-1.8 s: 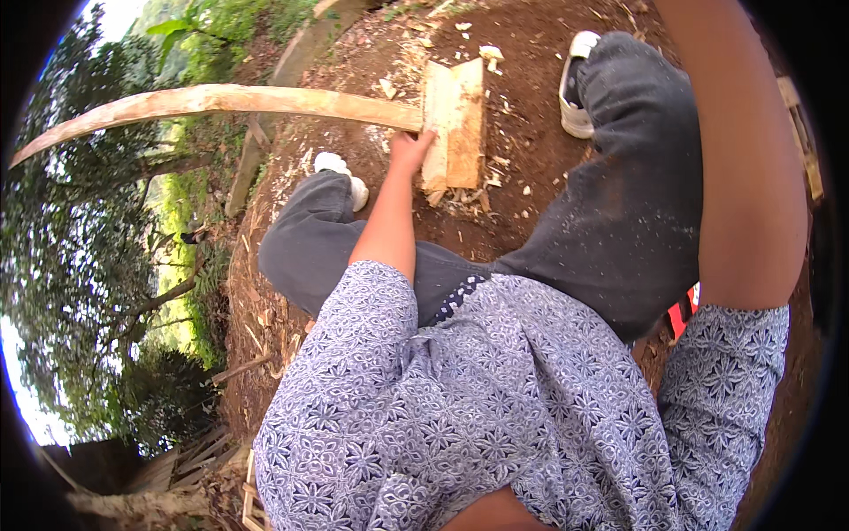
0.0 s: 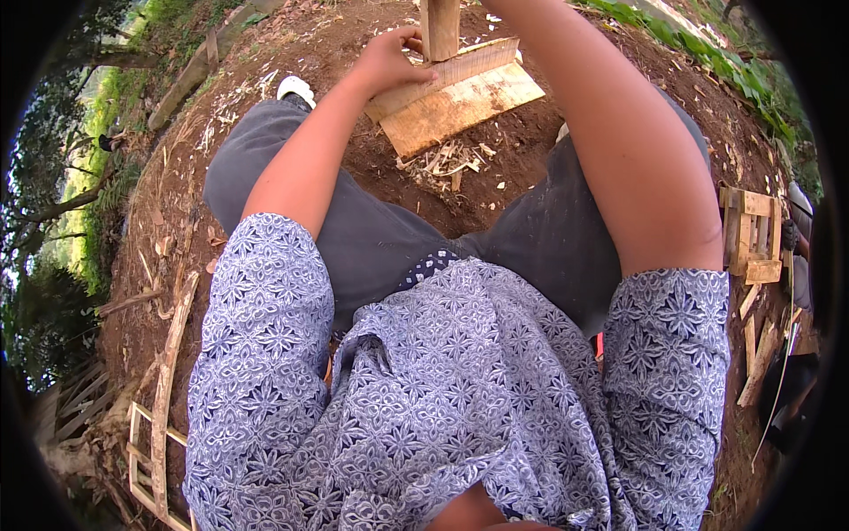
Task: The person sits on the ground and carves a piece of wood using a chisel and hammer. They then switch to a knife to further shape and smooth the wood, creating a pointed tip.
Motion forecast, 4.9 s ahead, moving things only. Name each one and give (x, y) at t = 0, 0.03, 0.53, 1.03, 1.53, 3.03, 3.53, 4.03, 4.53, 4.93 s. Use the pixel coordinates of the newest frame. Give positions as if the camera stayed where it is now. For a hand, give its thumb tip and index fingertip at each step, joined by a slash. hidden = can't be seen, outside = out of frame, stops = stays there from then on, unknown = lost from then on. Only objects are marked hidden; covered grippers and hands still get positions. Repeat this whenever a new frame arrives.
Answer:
long wooden stick: (440, 24) (442, 27) (481, 32) (472, 35) (474, 27) (458, 43) (328, 30) outside outside outside
L-shaped wooden board piece: (454, 96) (456, 100) (474, 140) (477, 139) (478, 141) (481, 134) (408, 129) (410, 133) (411, 129) (385, 117)
left hand: (437, 78)/(429, 45) (440, 82)/(433, 51) (452, 130)/(446, 113) (454, 134)/(445, 116) (459, 132)/(452, 116) (454, 127)/(452, 115) (385, 127)/(371, 121) (389, 131)/(375, 124) (387, 128)/(375, 122) (372, 91)/(364, 97)
right hand: outside outside (449, 45)/(483, 25) (445, 42)/(468, 13) (432, 61)/(465, 40) (459, 42)/(485, 30) (473, 29)/(477, 43) (460, 51)/(468, 71) (455, 57)/(465, 73) (326, 139)/(339, 121)

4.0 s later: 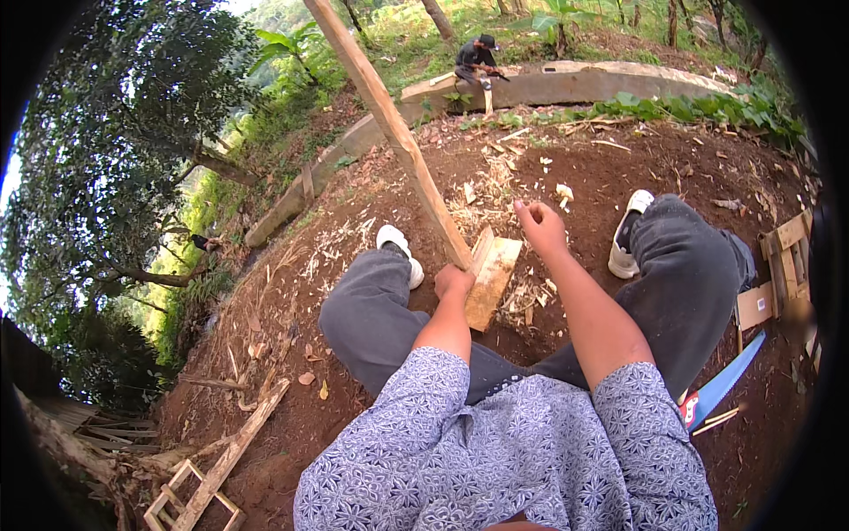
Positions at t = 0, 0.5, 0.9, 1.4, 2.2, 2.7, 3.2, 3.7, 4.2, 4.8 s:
long wooden stick: (381, 106) (391, 104) (507, 99) (580, 223) (596, 204) (590, 194) (569, 182) (563, 191) (569, 192) (481, 176)
L-shaped wooden board piece: (490, 276) (490, 273) (468, 263) (476, 250) (472, 226) (479, 234) (481, 246) (483, 246) (490, 249) (503, 258)
left hand: (472, 276)/(460, 269) (470, 273)/(460, 268) (456, 241)/(450, 246) (463, 254)/(456, 244) (470, 249)/(452, 240) (472, 248)/(460, 235) (472, 245)/(456, 237) (475, 250)/(459, 238) (479, 245)/(474, 236) (489, 243)/(482, 239)
right hand: (516, 203)/(526, 218) (514, 208)/(524, 220) (425, 278)/(433, 267) (555, 258)/(545, 213) (635, 222)/(613, 196) (619, 196)/(595, 179) (579, 190)/(571, 166) (577, 202)/(562, 176) (589, 203)/(577, 173) (440, 199)/(443, 180)

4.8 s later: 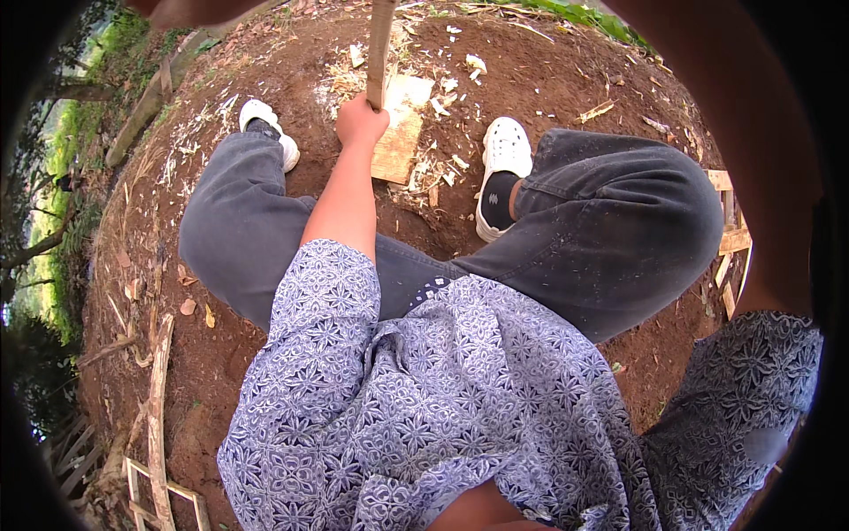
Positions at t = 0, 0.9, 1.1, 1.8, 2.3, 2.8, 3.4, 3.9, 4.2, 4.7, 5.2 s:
long wooden stick: (381, 33) (187, 62) (187, 91) (295, 171) (280, 150) (380, 115) (315, 137) (340, 148) (353, 138) (409, 143) (409, 146)
L-shaped wooden board piece: (399, 129) (432, 96) (411, 86) (422, 114) (421, 120) (417, 119) (429, 125) (471, 102) (498, 76) (437, 107) (423, 108)
left hand: (383, 111)/(374, 106) (417, 86)/(401, 86) (403, 80)/(394, 82) (416, 111)/(416, 117) (407, 126)/(398, 134) (378, 128)/(365, 118) (369, 141)/(363, 120) (418, 150)/(423, 124) (433, 121)/(427, 97) (417, 160)/(392, 151) (421, 155)/(393, 161)
right hand: (365, 31)/(366, 10) (537, 39)/(516, 32) (540, 56)/(522, 45) (433, 117)/(470, 97) (442, 122)/(445, 114) (435, 121)/(434, 112) (441, 118)/(451, 104) (478, 87)/(487, 75) (507, 60)/(510, 43) (453, 91)/(450, 78) (434, 91)/(435, 79)

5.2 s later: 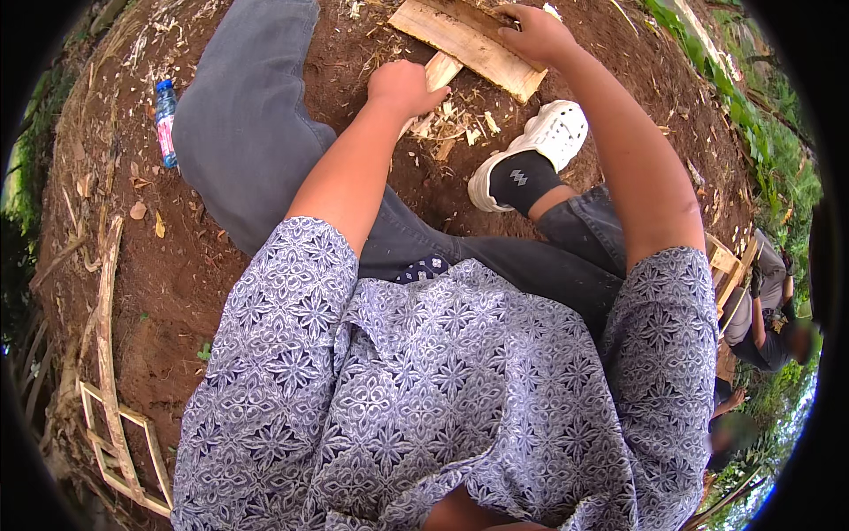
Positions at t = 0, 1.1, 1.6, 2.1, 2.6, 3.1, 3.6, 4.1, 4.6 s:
long wooden stick: (435, 77) (418, 112) (408, 117) (444, 84) (414, 120) (414, 119) (413, 118) (411, 119) (431, 88)
L-shaped wooden board piece: (471, 42) (476, 49) (468, 50) (469, 47) (473, 52) (476, 56) (471, 52) (470, 50) (567, 57)
left hand: (446, 94)/(409, 86) (452, 99)/(413, 71) (447, 97)/(412, 74) (447, 93)/(446, 51) (450, 82)/(443, 43) (452, 79)/(445, 43) (448, 78)/(440, 45) (447, 77)/(438, 43) (451, 95)/(411, 74)
right hand: (494, 31)/(500, 16) (516, 56)/(515, 30) (500, 36)/(498, 31) (497, 31)/(501, 22) (508, 36)/(508, 29) (507, 43)/(511, 33) (506, 33)/(502, 24) (502, 33)/(498, 23) (584, 33)/(585, 23)

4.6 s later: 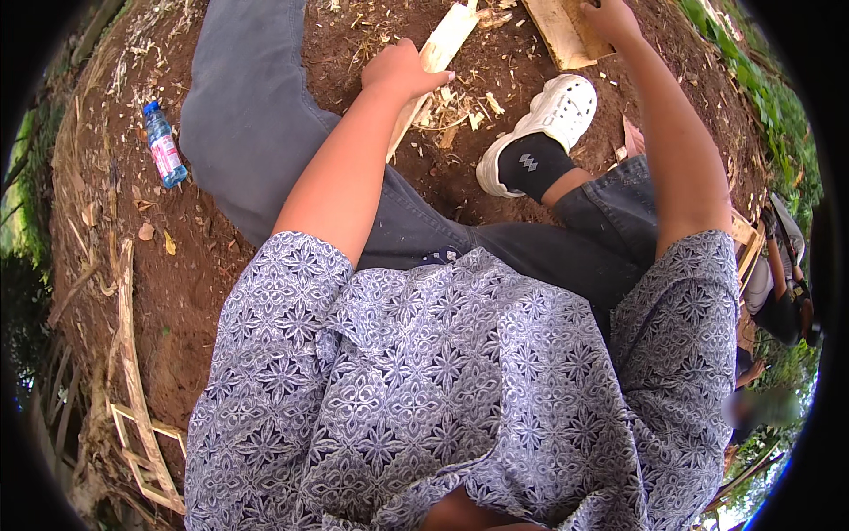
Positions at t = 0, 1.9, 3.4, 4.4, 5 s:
long wooden stick: (427, 73) hidden (476, 53) (388, 67) (384, 68)
L-shaped wooden board piece: (568, 29) (619, 44) stops
red-handled hand saw: hidden (620, 279) (648, 139) (537, 118) (558, 121)
right hand: (583, 2)/outside (562, 279)/(571, 285) (668, 185)/(638, 181) (546, 171)/(556, 204) (558, 171)/(560, 199)

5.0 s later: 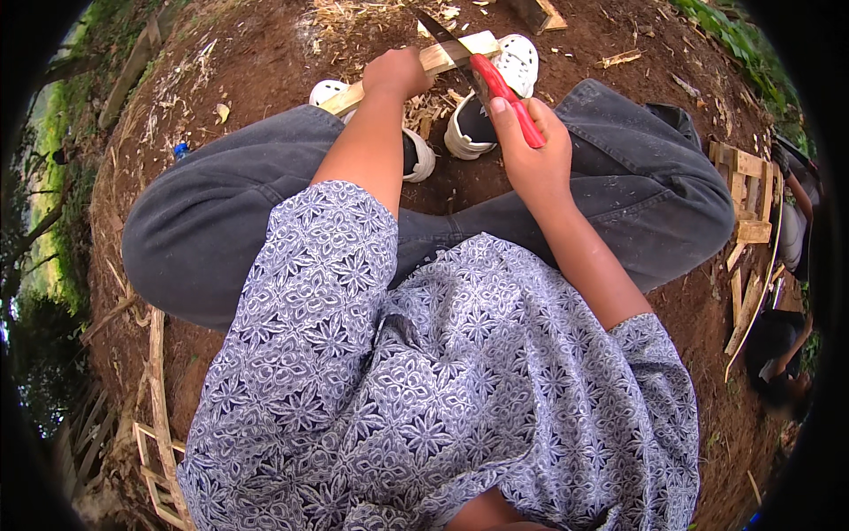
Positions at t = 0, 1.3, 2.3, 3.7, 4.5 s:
long wooden stick: (365, 90) (360, 93) (430, 61) (413, 37) (389, 10)
red-handled hand saw: (478, 64) (471, 70) (471, 76) (686, 278) (650, 273)
left hand: (425, 78)/(414, 59) (425, 78)/(414, 60) (437, 77)/(415, 59) (389, 58)/(384, 39) (354, 57)/(323, 12)
right hand: (493, 102)/(514, 135) (481, 111)/(505, 138) (480, 123)/(505, 147) (653, 276)/(644, 286) (608, 224)/(613, 226)

